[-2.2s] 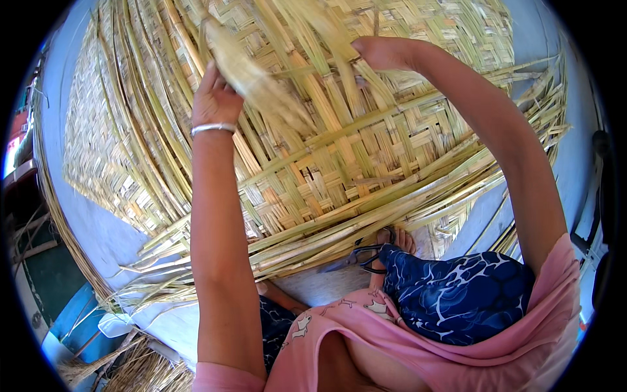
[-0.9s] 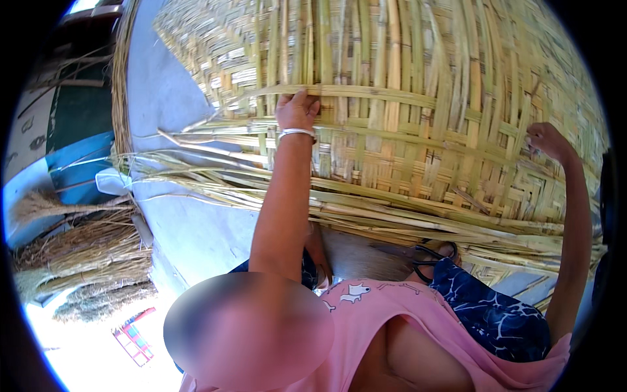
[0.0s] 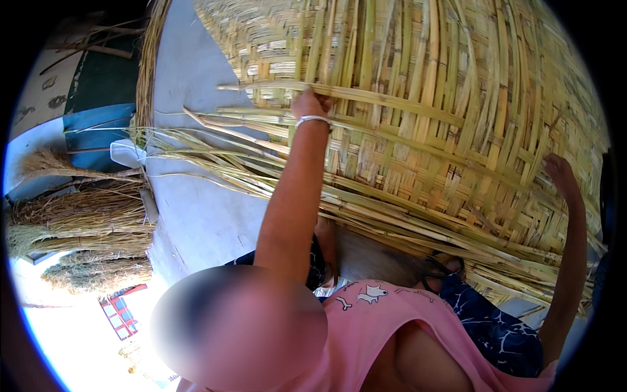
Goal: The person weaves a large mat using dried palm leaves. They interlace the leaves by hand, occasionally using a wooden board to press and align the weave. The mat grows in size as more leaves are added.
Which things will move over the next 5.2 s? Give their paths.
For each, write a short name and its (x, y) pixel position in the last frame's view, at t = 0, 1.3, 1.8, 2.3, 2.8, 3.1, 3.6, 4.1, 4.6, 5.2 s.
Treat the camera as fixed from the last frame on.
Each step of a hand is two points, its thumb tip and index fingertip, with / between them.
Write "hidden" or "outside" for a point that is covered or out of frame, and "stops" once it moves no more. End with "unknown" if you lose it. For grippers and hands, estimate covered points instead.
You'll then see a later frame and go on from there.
wide yellow-green palm leaf strip: (411, 107) (486, 138) (486, 160) (494, 166) (500, 169) (477, 157) (428, 127) (420, 116) (460, 106) (438, 118)
left hand: (304, 87)/(311, 87) (453, 117)/(442, 113) (445, 135)/(437, 126) (474, 167)/(484, 142) (470, 172)/(484, 149) (422, 162)/(443, 144) (368, 115)/(369, 109) (395, 107)/(395, 102) (443, 80)/(429, 77) (424, 65)/(424, 62)
right hand: (545, 161)/(548, 168) (541, 164)/(545, 167) (534, 177)/(538, 177) (536, 171)/(540, 170) (539, 179)/(541, 172) (520, 192)/(519, 164) (477, 162)/(474, 150) (440, 132)/(445, 131) (452, 126)/(460, 130) (442, 137)/(440, 126)

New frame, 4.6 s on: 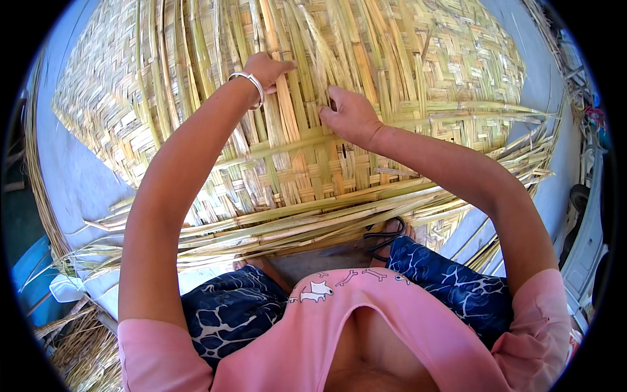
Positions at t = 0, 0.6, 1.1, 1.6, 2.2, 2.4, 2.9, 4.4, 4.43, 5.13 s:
wide yellow-green palm leaf strip: (323, 83) (305, 107) (259, 133) (241, 141) (262, 104) (270, 104) (272, 104) (262, 125) (262, 124) (226, 149)
left hand: (297, 66)/(282, 70) (268, 64)/(269, 60) (192, 153)/(192, 146) (188, 161)/(187, 154) (223, 90)/(224, 83) (241, 86)/(230, 85) (252, 84)/(233, 91) (234, 99)/(242, 95) (229, 97)/(238, 93) (191, 160)/(190, 153)
right hand: (323, 108)/(333, 106) (318, 122)/(313, 112) (323, 118)/(321, 116) (286, 130)/(280, 125) (270, 124)/(282, 123) (273, 124)/(289, 124) (275, 125)/(292, 124) (272, 129)/(268, 119) (272, 129)/(268, 120) (278, 134)/(274, 132)

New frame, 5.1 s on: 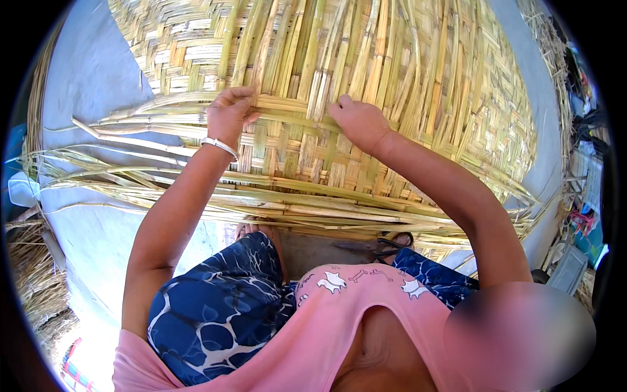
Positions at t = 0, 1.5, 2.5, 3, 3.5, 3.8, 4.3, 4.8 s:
wide yellow-green palm leaf strip: (292, 106) (312, 80) (263, 86) (247, 96) (245, 77) (258, 72) (253, 89) (244, 96)
left hand: (250, 98)/(251, 92) (284, 49)/(280, 48) (215, 69)/(219, 61) (192, 91)/(195, 83) (212, 69)/(214, 68) (248, 69)/(239, 74) (239, 66)/(243, 60) (186, 88)/(187, 83)
right hand: (346, 118)/(343, 114) (304, 92)/(312, 97) (296, 98)/(297, 94) (273, 97)/(269, 89) (239, 87)/(247, 88) (248, 84)/(257, 88) (248, 96)/(250, 86) (258, 99)/(251, 79)

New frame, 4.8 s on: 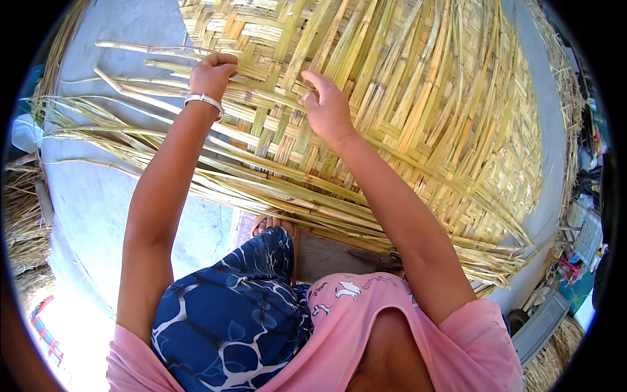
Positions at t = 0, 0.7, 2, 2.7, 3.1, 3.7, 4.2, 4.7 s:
wide yellow-green palm leaf strip: (296, 88) (336, 112) stops
long thin green palm leaf strip: hidden hidden (400, 224) (434, 226) (429, 195) (465, 124) (486, 53) (289, 66)
left hand: (233, 65)/(235, 60) (287, 131)/(288, 124) (322, 205)/(323, 198) (326, 215)/(326, 204) (299, 167)/(298, 157) unknown
right hand: (308, 95)/(305, 74) (371, 136)/(355, 120) (447, 238)/(432, 248) (475, 239)/(474, 231) (486, 213)/(484, 212) (482, 209)/(479, 205) (489, 215)/(485, 209) (479, 210)/(477, 208)

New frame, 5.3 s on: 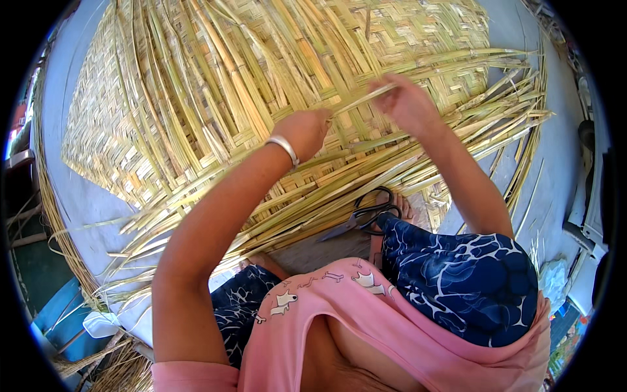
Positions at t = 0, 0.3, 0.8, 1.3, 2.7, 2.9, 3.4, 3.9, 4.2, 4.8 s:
long thin green palm leaf strip: (358, 101) (379, 106) (262, 43) (270, 81) (294, 66) (299, 45) (328, 59) (315, 72) (324, 68) (323, 68)
left hand: (327, 130)/(324, 117) (328, 138)/(339, 127) (280, 62)/(275, 63) (283, 51)/(289, 57) (317, 51)/(325, 55) (287, 65)/(286, 72) (257, 100)/(251, 113) (204, 140)/(201, 148) (253, 100)/(250, 105) (270, 89)/(267, 98)
right hand: (392, 76)/(386, 80) (426, 2)/outside (359, 26)/(353, 25) (333, 34)/(339, 36) (299, 12)/(288, 20) (340, 4)/(334, 6) (455, 25)/(448, 24) (395, 42)/(392, 41) (404, 39)/(397, 41) (428, 37)/(422, 44)

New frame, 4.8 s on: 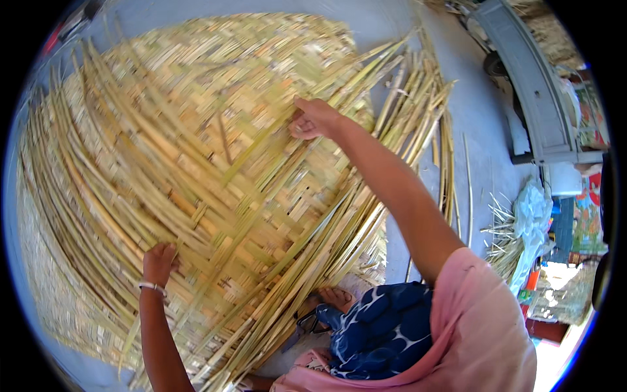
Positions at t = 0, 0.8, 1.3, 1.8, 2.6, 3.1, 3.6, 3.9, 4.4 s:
long thin green palm leaf strip: (206, 204) (222, 223) (236, 212) (242, 209) (180, 270) (152, 305) (142, 326) (131, 351) (116, 391)
left hand: (173, 243)/(176, 250) (197, 253)/(191, 262) (237, 230)/(218, 212) (239, 230)/(224, 213) (139, 326)/(144, 322) (124, 341)/(128, 342) (120, 377)/(118, 373) outside outside/(126, 391)
right hand: (296, 104)/(292, 116) (250, 178)/(261, 166) (246, 180)/(259, 165) (252, 183)/(263, 169) (235, 227)/(214, 227) (255, 228)/(222, 224) (253, 233)/(225, 214) (252, 231)/(227, 212) outside/(98, 377)

